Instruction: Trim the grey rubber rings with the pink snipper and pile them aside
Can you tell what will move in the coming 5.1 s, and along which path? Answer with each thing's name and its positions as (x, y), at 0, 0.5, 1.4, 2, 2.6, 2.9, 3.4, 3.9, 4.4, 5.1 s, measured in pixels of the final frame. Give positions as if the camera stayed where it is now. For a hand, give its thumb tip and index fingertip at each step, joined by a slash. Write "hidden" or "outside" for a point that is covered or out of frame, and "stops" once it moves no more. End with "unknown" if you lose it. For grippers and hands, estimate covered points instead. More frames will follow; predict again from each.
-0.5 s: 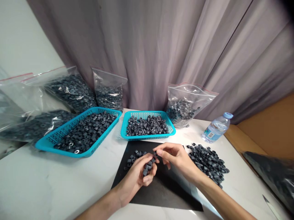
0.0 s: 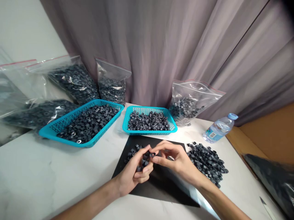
handful of grey rubber rings: (145, 161) (146, 158) (147, 159) (148, 166) (150, 168) (150, 167) (144, 156) (149, 165) (151, 167) (150, 164)
grey rubber ring: hidden hidden (166, 150) (161, 157) (156, 161) hidden hidden hidden hidden hidden
left hand: (149, 146)/(152, 161) (150, 146)/(154, 155) (150, 149)/(155, 156) (152, 157)/(163, 159) (153, 160)/(163, 162) (153, 157)/(163, 160) (147, 143)/(155, 154) (154, 150)/(164, 165) (160, 154)/(163, 164) (158, 151)/(163, 156)
right hand: (154, 159)/(151, 152) (158, 150)/(155, 143) (168, 156)/(168, 156) (165, 162)/(160, 160) (162, 164)/(155, 158) (163, 162)/(157, 154) (157, 165)/(161, 164) (167, 158)/(169, 157) (165, 164)/(162, 156) (158, 164)/(159, 161)

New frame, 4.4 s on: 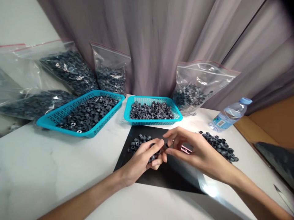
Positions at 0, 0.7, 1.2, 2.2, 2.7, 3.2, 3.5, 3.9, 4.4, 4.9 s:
grey rubber ring: hidden hidden hidden hidden (168, 144) (168, 148) (170, 148) (169, 146) (164, 150) hidden
left hand: (164, 140)/(167, 151) (162, 137)/(167, 143) (158, 136)/(166, 142) (159, 140)/(163, 144) (157, 139)/(163, 145) (154, 133)/(163, 144) (159, 137)/(169, 149) (161, 140)/(166, 151) (166, 143)/(166, 150) (164, 142)/(168, 149)
right hand: (170, 150)/(167, 142) (161, 153)/(162, 149) (169, 145)/(167, 144) (167, 143)/(165, 137) (171, 147)/(167, 145) (172, 152)/(168, 147) (174, 150)/(169, 144) (173, 150)/(170, 144) (168, 151)/(165, 150) (173, 147)/(168, 141)

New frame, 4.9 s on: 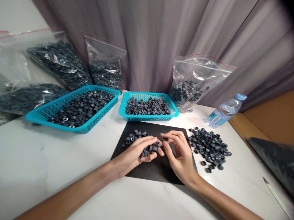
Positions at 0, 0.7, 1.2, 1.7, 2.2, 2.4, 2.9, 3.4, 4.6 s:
left hand: (158, 138)/(162, 145) (156, 137)/(160, 144) (150, 131)/(158, 142) (153, 132)/(161, 141) (154, 134)/(162, 140) (157, 136)/(160, 145) (159, 138)/(161, 147) (159, 138)/(159, 148) (156, 136)/(159, 147)
right hand: (167, 143)/(162, 137) (167, 143)/(163, 140) (164, 146)/(160, 140) (165, 144)/(162, 138) (167, 143)/(162, 138) (166, 144)/(161, 137) (164, 144)/(168, 128) (163, 144)/(161, 141) (165, 140)/(159, 138)

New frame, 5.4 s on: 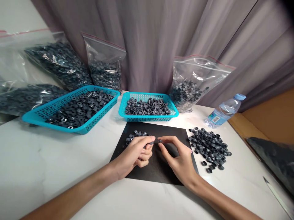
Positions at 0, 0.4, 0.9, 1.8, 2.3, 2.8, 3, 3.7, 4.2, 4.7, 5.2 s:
handful of grey rubber rings: (146, 149) (149, 149) (148, 155) (147, 152) (138, 138) (140, 141) (142, 145) (146, 145) (146, 149) (149, 154) (150, 154)
grey rubber ring: hidden hidden hidden hidden hidden hidden (150, 158) (159, 193) stops
grey rubber ring: (157, 141) (163, 136) (159, 141) hidden hidden hidden hidden hidden hidden hidden hidden
left hand: (156, 137)/(146, 148) (160, 138)/(155, 152) (156, 142)/(161, 152) (154, 136)/(156, 147) (144, 127)/(146, 133) (147, 130)/(147, 137) (150, 134)/(149, 140) (152, 139)/(146, 144) (152, 142)/(155, 142) (156, 140)/(161, 148) (157, 141)/(160, 149)
right hand: (162, 146)/(161, 142) (166, 141)/(164, 137) (162, 143)/(160, 140) (164, 139)/(161, 130) (147, 167)/(146, 152) (151, 159)/(143, 157) (153, 157)/(146, 156) (159, 168)/(152, 168) (162, 146)/(161, 144) (163, 140)/(160, 139) (162, 145)/(156, 143)

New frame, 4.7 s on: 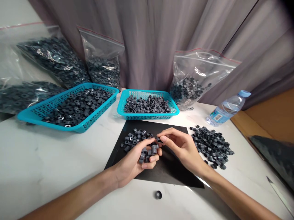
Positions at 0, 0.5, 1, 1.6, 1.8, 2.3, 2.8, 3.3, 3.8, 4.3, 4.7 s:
handful of grey rubber rings: (148, 153) (149, 154) (151, 148) (151, 157) (151, 157) (150, 154) (149, 151) (146, 146) (145, 146) (147, 155) (150, 151)
grey rubber ring: (158, 194) (158, 194) (158, 194) (158, 194) (158, 194) (158, 194) (158, 194) (158, 187) (155, 182) (152, 149) hidden
grey rubber ring: (159, 140) (159, 144) (161, 137) (157, 147) (157, 147) (154, 146) hidden hidden hidden hidden hidden
left hand: (155, 139)/(161, 147) (156, 140)/(159, 148) (162, 147)/(166, 148) (163, 154)/(168, 151) (163, 151)/(165, 154) (158, 134)/(162, 155) (156, 135)/(161, 148) (152, 132)/(156, 145) (152, 133)/(155, 145) (156, 136)/(159, 149) (157, 137)/(160, 149)
right hand: (163, 139)/(159, 138) (161, 144)/(155, 142) (167, 136)/(160, 134) (162, 145)/(153, 142) (163, 147)/(153, 142) (163, 148)/(160, 144) (167, 140)/(158, 133) (162, 184)/(164, 185) (155, 190)/(154, 184) (157, 150)/(153, 143) (164, 142)/(160, 134)

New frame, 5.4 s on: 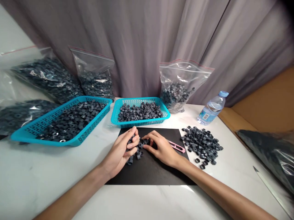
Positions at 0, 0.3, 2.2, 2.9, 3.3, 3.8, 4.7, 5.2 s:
grey rubber ring: (145, 142) (147, 142) (147, 138) (150, 139) (152, 138) (155, 138) (151, 144) (148, 144)
left hand: (138, 128)/(139, 135) (138, 128)/(137, 136) (191, 74)/(183, 76) (163, 100)/(163, 105) (151, 143)/(152, 135) (145, 140)/(148, 139) (148, 144)/(152, 142) (148, 146)/(148, 141)
right hand: (144, 147)/(142, 141) (146, 145)/(145, 143) (146, 143)/(144, 140) (149, 141)/(147, 140) (152, 140)/(149, 137) (153, 141)/(150, 136) (150, 150)/(148, 139) (152, 146)/(149, 144)

